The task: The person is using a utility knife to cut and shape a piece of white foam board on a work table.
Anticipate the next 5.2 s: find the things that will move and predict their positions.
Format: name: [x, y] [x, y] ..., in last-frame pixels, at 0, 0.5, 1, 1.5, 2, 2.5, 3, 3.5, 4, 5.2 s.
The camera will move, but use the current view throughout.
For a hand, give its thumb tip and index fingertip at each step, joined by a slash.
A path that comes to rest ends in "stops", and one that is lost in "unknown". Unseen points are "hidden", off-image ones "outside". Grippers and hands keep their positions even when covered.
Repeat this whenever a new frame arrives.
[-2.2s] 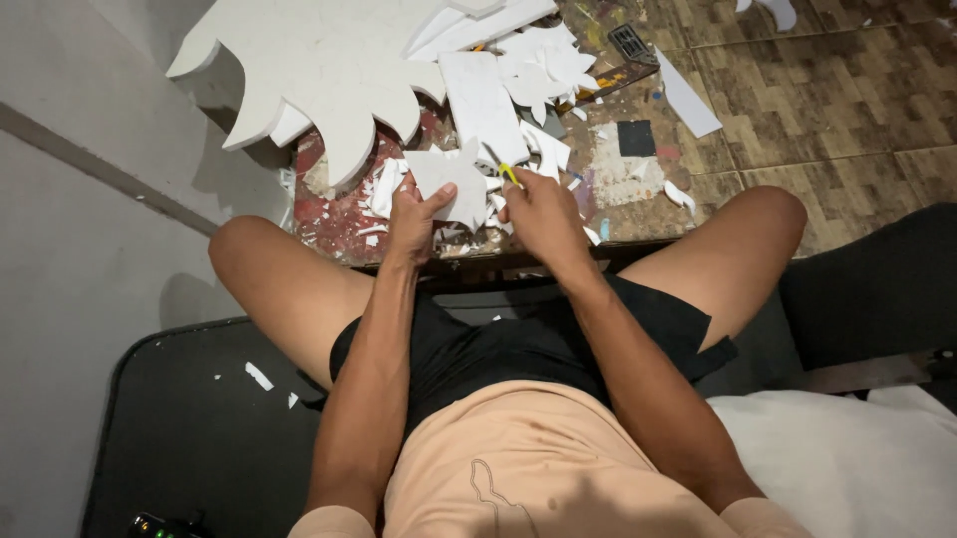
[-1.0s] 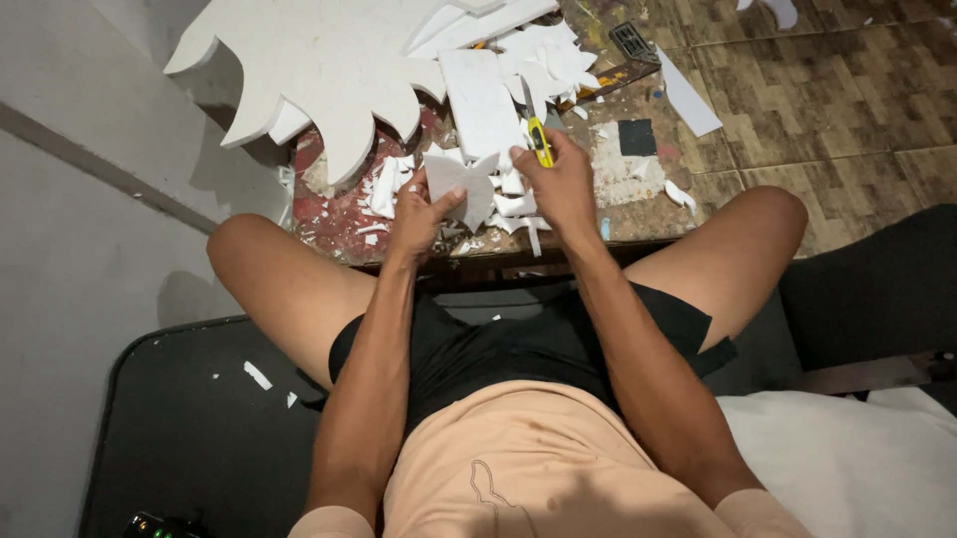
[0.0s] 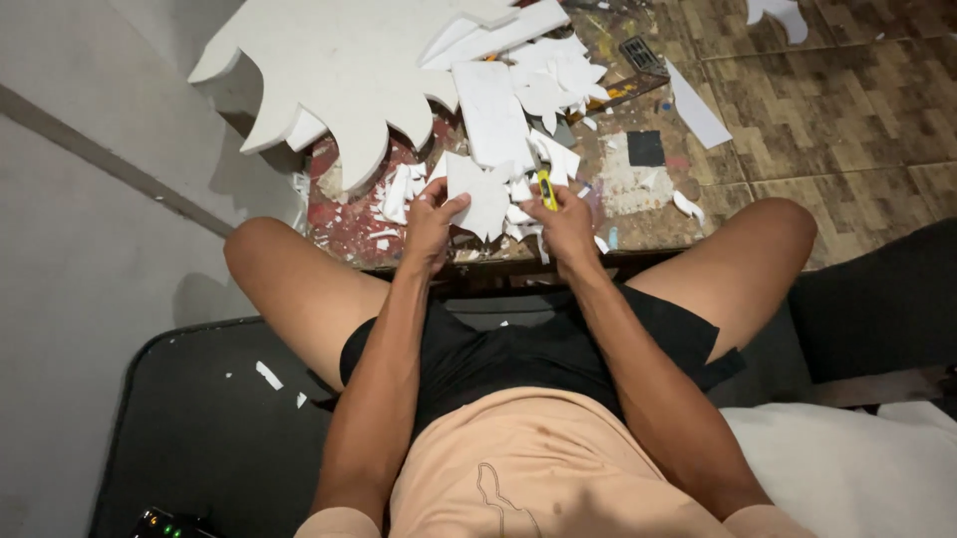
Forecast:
yellow utility knife: [546, 187] [537, 197] [563, 177] [519, 170] [535, 184] [527, 186] [493, 187] [516, 174] [484, 194] [486, 200]
small leaf-shaped white foam piece: [478, 194] [479, 196] [498, 205] [481, 229] [489, 202] [478, 212] [472, 209] stops
left hand: [467, 196]/[462, 181] [470, 199]/[463, 184] [478, 218]/[471, 190] [472, 220]/[466, 192] [472, 200]/[462, 192] [461, 197]/[456, 185] stops
right hand: [524, 202]/[533, 189] [510, 215]/[527, 199] [537, 188]/[551, 173] [495, 199]/[504, 171] [509, 198]/[524, 182] [513, 198]/[517, 186] [497, 206]/[496, 188] [531, 198]/[523, 179] [497, 217]/[487, 197] [497, 222]/[491, 206]

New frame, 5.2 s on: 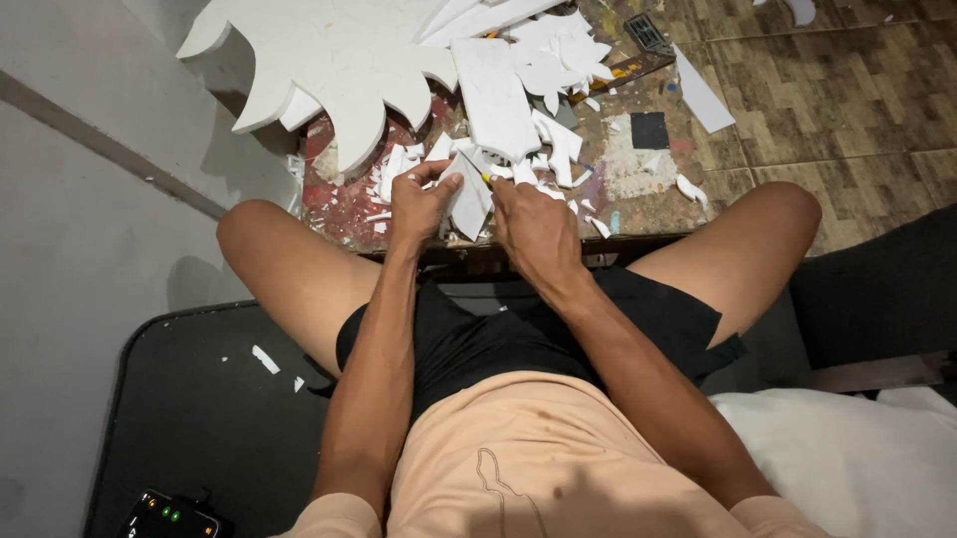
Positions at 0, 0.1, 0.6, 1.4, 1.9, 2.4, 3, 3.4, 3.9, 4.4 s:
yellow utility knife: [487, 179] [485, 178] [482, 181] [481, 183] [482, 187] [484, 188] [486, 188] [487, 188] [489, 180] [550, 149]
right hand: [498, 203]/[492, 186] [496, 208]/[492, 192] [492, 203]/[488, 193] [490, 202]/[488, 201] [492, 206]/[489, 204] [493, 205]/[491, 199] [494, 206]/[491, 202] [493, 202]/[493, 208] [496, 185]/[495, 191] [569, 158]/[561, 160]

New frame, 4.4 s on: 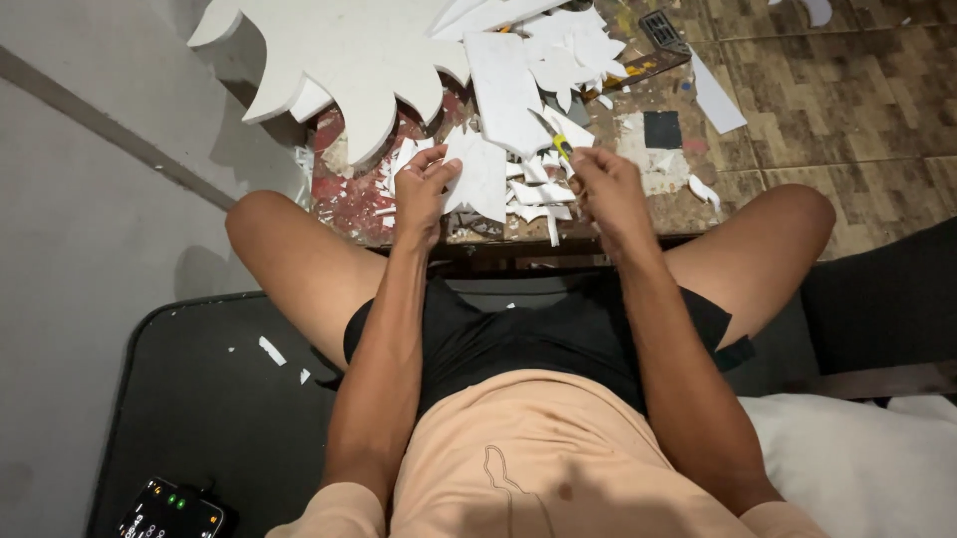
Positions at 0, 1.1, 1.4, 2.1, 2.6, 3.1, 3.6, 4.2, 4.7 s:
yellow utility knife: [562, 146] [505, 174] [504, 175] [503, 169] [495, 165] [495, 169] [527, 134] [556, 173] [529, 171]
small leaf-shaped white foam piece: [476, 175] [479, 169] [479, 170] [479, 168] [475, 167] [477, 169] [486, 181] [454, 136] [456, 135]
left hand: [455, 162]/[447, 149] [473, 166]/[460, 146] [472, 165]/[462, 145] [476, 167]/[466, 146] [470, 166]/[460, 145] [466, 164]/[458, 143] [474, 169]/[470, 144] [469, 130]/[390, 92] [459, 141]/[447, 135]
right hand: [582, 156]/[573, 158] [512, 183]/[509, 170] [510, 188]/[509, 176] [512, 188]/[509, 173] [508, 182]/[504, 168] [510, 183]/[506, 171] [532, 159]/[525, 159] [525, 167]/[547, 166] [521, 189]/[515, 182]

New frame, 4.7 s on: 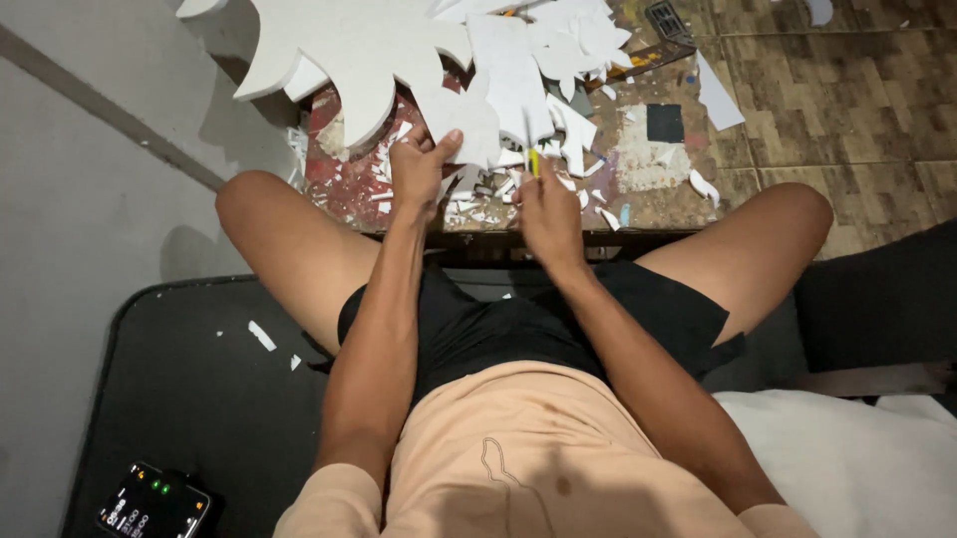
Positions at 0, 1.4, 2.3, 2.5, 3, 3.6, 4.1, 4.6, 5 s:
yellow utility knife: [534, 161] [488, 179] [485, 175] [485, 178] [484, 170] [483, 166] [479, 168] [477, 173] [488, 193]
small leaf-shaped white foam piece: [459, 121] [448, 118] [445, 117] [448, 118] [447, 118] [455, 116] [450, 117] [448, 114] [438, 100]
left hand: [462, 128]/[450, 121] [447, 126]/[437, 120] [444, 125]/[434, 120] [444, 128]/[432, 123] [450, 124]/[439, 117] [445, 135]/[436, 130] [454, 126]/[443, 123] [451, 123]/[439, 119] [441, 112]/[428, 105]
right hand: [525, 179]/[519, 173] [490, 200]/[492, 176] [485, 198]/[489, 180] [483, 197]/[489, 183] [488, 187]/[486, 172] [486, 184]/[486, 174] [482, 182]/[483, 188] [481, 184]/[483, 187] [488, 211]/[493, 211]

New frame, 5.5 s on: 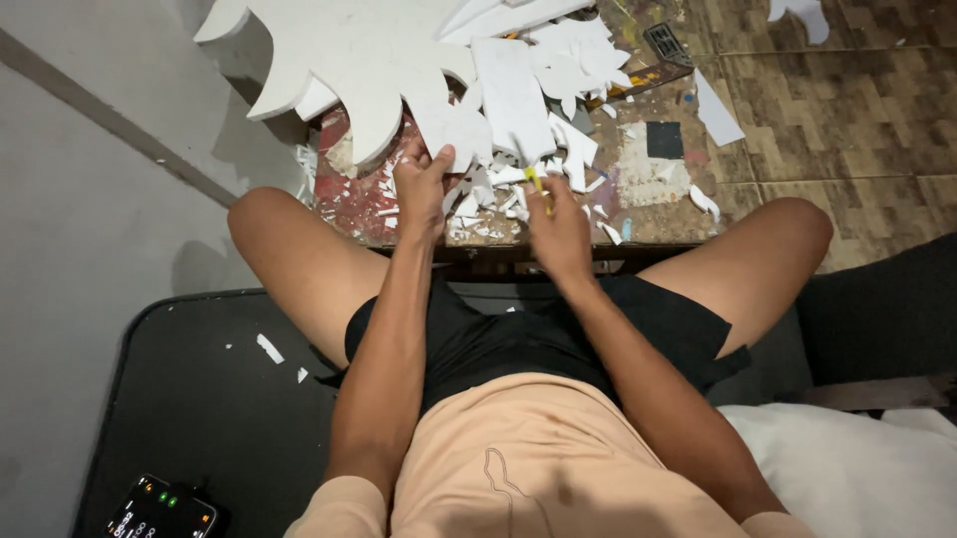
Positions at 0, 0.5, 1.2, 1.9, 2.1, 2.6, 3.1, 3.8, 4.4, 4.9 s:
yellow utility knife: [535, 179] [518, 199] [522, 191] [524, 184] [524, 188] [527, 183] [555, 198] stops
small leaf-shaped white foam piece: [452, 129] [453, 135] [461, 138] [465, 137] [464, 136] [465, 137] [456, 135] [489, 157] [498, 162] [498, 163]
left hand: [448, 145]/[436, 132] [468, 153]/[448, 141] [476, 157]/[454, 141] [481, 154]/[457, 134] [481, 155]/[457, 134] [481, 161]/[461, 143] [465, 156]/[443, 140] [475, 173]/[461, 145] [481, 179]/[478, 161] [480, 178]/[478, 160]
right hand: [523, 191]/[525, 187] [525, 183]/[503, 189] [521, 168]/[499, 180] [520, 163]/[505, 178] [520, 165]/[509, 180] [525, 161]/[508, 174] [559, 176]/[546, 182] [521, 199]/[537, 193] stops

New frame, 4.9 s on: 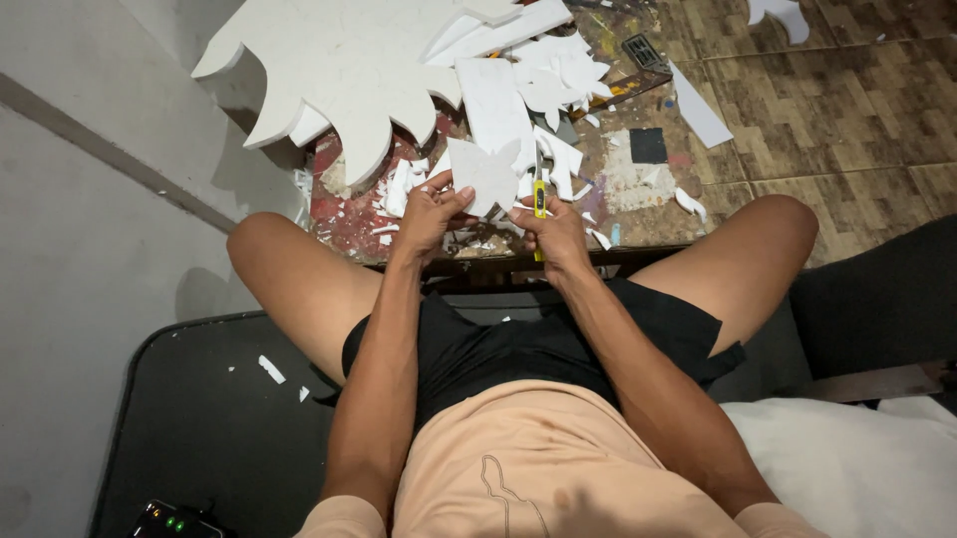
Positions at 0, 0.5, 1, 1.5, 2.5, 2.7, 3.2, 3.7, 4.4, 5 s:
yellow utility knife: [540, 199] [537, 201] [538, 201] [541, 199] [554, 190] [558, 188] [532, 174] [519, 189] [544, 183] [532, 191]
small leaf-shaped white foam piece: [484, 175] [485, 175] [487, 176] [479, 176] [509, 169] [512, 167] [465, 160] [458, 160] [498, 189] [490, 207]
left hand: [468, 191]/[465, 174] [467, 191]/[463, 175] [466, 192]/[463, 174] [469, 188]/[465, 169] [474, 189]/[474, 173] [491, 206]/[480, 174] [467, 181]/[454, 173] [460, 179]/[448, 174] [501, 210]/[486, 193] [485, 201]/[479, 185]
right hand: [509, 212]/[526, 204] [508, 215]/[524, 206] [508, 215]/[524, 206] [513, 212]/[527, 205] [523, 196]/[535, 195] [524, 192]/[537, 193] [530, 187]/[530, 169] [516, 202]/[513, 185] [523, 189]/[538, 174] [508, 204]/[520, 187]

